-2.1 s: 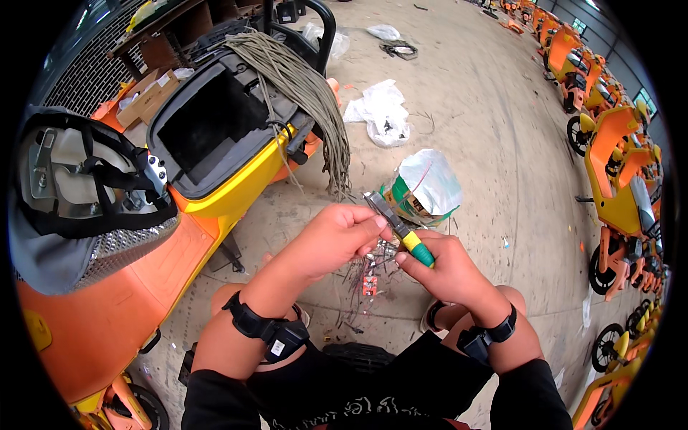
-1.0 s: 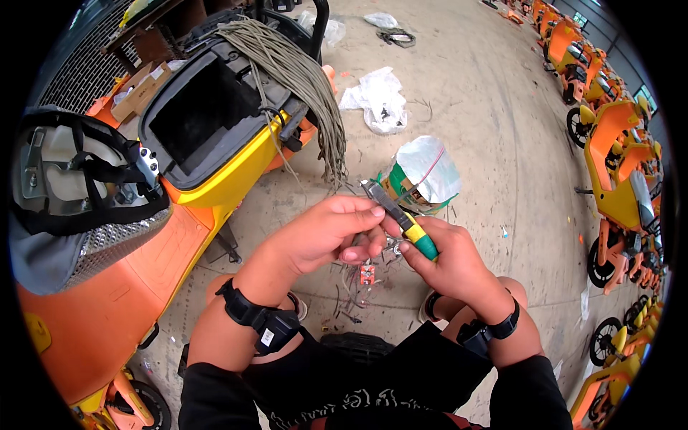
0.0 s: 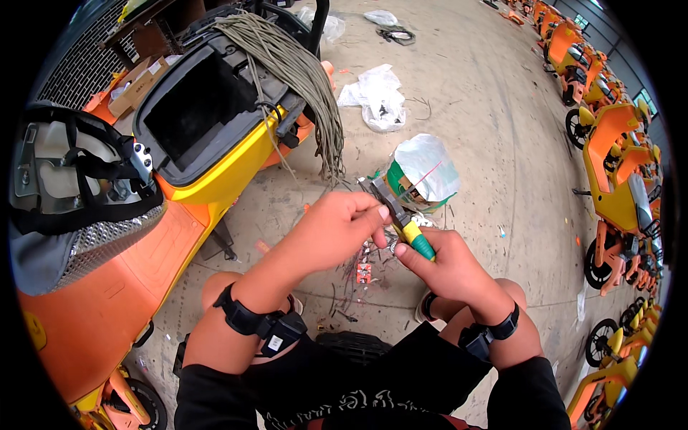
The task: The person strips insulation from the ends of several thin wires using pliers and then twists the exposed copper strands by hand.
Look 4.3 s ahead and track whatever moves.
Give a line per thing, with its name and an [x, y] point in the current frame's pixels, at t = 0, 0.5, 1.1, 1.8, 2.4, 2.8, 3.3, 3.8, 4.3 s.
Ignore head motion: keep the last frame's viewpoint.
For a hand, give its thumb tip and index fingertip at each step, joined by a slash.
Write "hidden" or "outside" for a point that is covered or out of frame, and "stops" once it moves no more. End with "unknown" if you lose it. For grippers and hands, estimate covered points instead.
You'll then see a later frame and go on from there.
green and yellow handled pliers: [409, 228] [406, 227] [409, 227] [408, 230] [414, 223] [427, 216] [411, 226] stops
thin gray cable with red wire ends: [391, 212] [387, 211] [392, 205] [392, 206] [397, 197] [407, 206] [395, 201] [397, 205] [390, 204]
left hand: [383, 214]/[384, 226] [381, 217]/[376, 220] [385, 218]/[379, 223] [380, 222]/[379, 218] [393, 212]/[388, 212] [400, 211]/[409, 230] [386, 216]/[385, 210] [389, 215]/[389, 218] [384, 216]/[379, 211]
right hand: [396, 251]/[409, 255] [396, 252]/[404, 251] [401, 250]/[408, 246] [402, 252]/[412, 249] [406, 244]/[415, 235] [422, 233]/[424, 212] [402, 251]/[412, 255] [403, 251]/[413, 256] [403, 252]/[406, 244]

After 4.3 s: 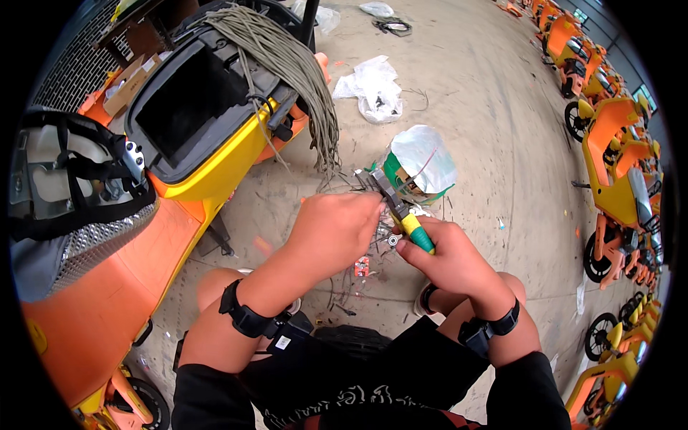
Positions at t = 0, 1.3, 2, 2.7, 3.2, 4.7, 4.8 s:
left hand: [378, 211]/[374, 206] [378, 214]/[374, 218] [380, 215]/[374, 209] [375, 217]/[373, 216] [380, 215]/[376, 211] [379, 208]/[386, 225] [377, 209]/[386, 227]
right hand: [400, 247]/[403, 239] [395, 251]/[403, 246] [398, 252]/[410, 257] [392, 256]/[405, 251] [399, 251]/[414, 257] [399, 248]/[409, 247] [400, 247]/[409, 246]

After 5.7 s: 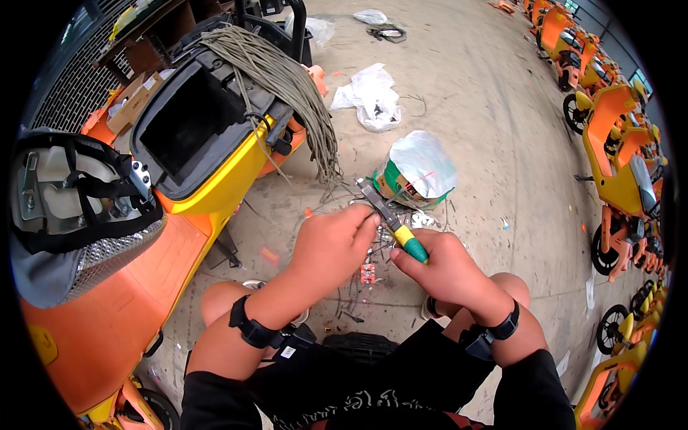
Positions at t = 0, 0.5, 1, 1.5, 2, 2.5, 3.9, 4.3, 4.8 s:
green and yellow handled pliers: [401, 232] [403, 229] [407, 249] [413, 234] [419, 244] [417, 241] [410, 243] stops
thin gray cable with red wire ends: [382, 211] [380, 210] [382, 217] [390, 215] [389, 211] [391, 215] [382, 218] [381, 220] [384, 226]
left hand: [371, 220]/[368, 215] [375, 220]/[374, 228] [373, 232]/[373, 224] [380, 217]/[388, 237] [378, 228]/[382, 213] [381, 226]/[378, 215] [380, 223]/[382, 245] [374, 223]/[376, 252] [379, 229]/[387, 259]
right hand: [395, 256]/[409, 260] [395, 249]/[405, 240] [402, 276]/[417, 280] [401, 251]/[408, 240] [407, 263]/[423, 274] [413, 272]/[408, 268] [405, 272]/[392, 256] [401, 273]/[391, 268] [400, 275]/[399, 263]

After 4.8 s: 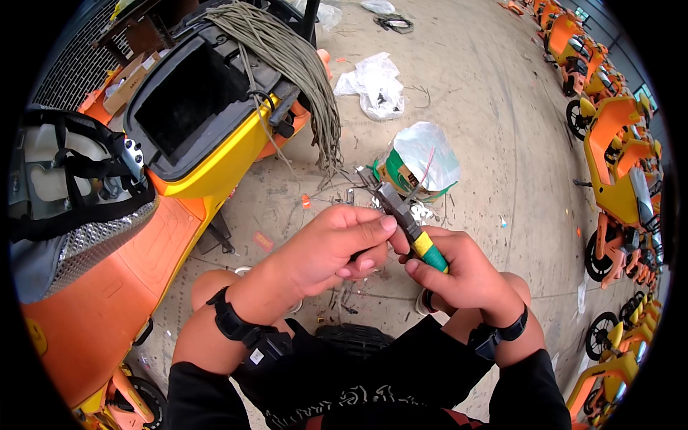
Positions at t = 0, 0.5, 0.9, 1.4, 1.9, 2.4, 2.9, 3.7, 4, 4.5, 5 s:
green and yellow handled pliers: [419, 241] [409, 254] [409, 244] [412, 238] [399, 234] [405, 227] [416, 223] [412, 229] [412, 226] stops
thin gray cable with red wire ends: [394, 217] [382, 225] [384, 225] [405, 233] [377, 213] [387, 208] [400, 213] [390, 204] [387, 208] [387, 203] [391, 202]
left hand: [389, 220]/[396, 253] [366, 250]/[366, 244] [376, 224]/[388, 251] [385, 240]/[403, 273] [367, 229]/[360, 228] [378, 223]/[373, 219] [390, 216]/[407, 244] [383, 219]/[381, 210] [380, 203]/[391, 232] [381, 214]/[373, 215] [385, 205]/[388, 214]
right hand: [407, 270]/[406, 257] [409, 272]/[419, 279] [409, 272]/[407, 261] [405, 258]/[405, 238] [402, 260]/[405, 249] [406, 255]/[412, 250] [408, 245]/[404, 225] [413, 254]/[420, 255] [409, 251]/[408, 237] [404, 249]/[411, 244] [407, 249]/[411, 243]

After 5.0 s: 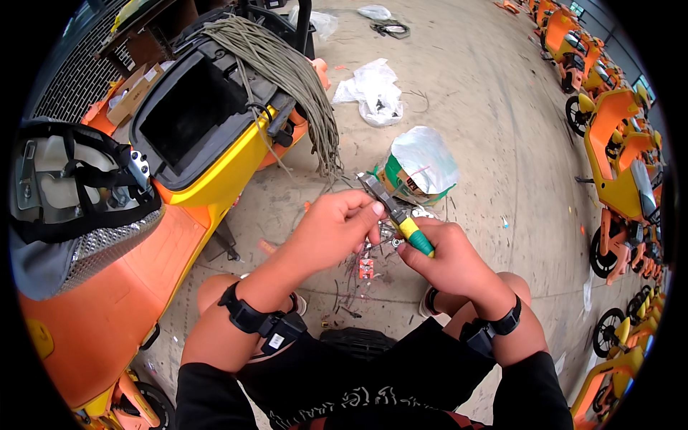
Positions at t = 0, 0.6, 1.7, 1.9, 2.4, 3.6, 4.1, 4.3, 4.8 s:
thin gray cable with red wire ends: [385, 205] [385, 217] [374, 196] [368, 193] [365, 195] [359, 195] [357, 194] [355, 190] [354, 188]
left hand: [379, 209]/[382, 217] [383, 222]/[388, 235] [369, 205]/[380, 207] [364, 202]/[377, 207] [368, 208]/[374, 209] [381, 217]/[343, 221] [381, 214]/[345, 217] [375, 210]/[339, 215] [378, 220]/[334, 210]
right hand: [401, 251]/[407, 245] [410, 252]/[405, 231] [404, 259]/[410, 254] [406, 262]/[408, 256] [407, 264]/[408, 257] [398, 265]/[402, 265] [390, 262]/[392, 260] [386, 256]/[390, 260] [396, 261]/[395, 255]

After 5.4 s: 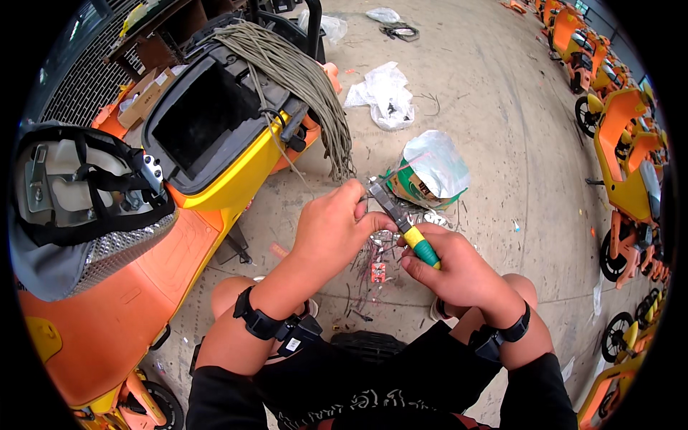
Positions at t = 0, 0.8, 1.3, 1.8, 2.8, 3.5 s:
thin gray cable with red wire ends: [365, 196] [365, 199] [368, 196] [368, 199] [370, 203] [371, 209]
left hand: [392, 224]/[349, 215] [388, 222]/[354, 225] [389, 218]/[352, 221] [390, 223]/[352, 221] [380, 218]/[351, 227] [399, 219]/[383, 225]
right hand: [405, 264]/[407, 251] [405, 263]/[408, 261] [407, 263]/[409, 259] [408, 265]/[412, 259] [398, 267]/[405, 267] [411, 257]/[415, 246]

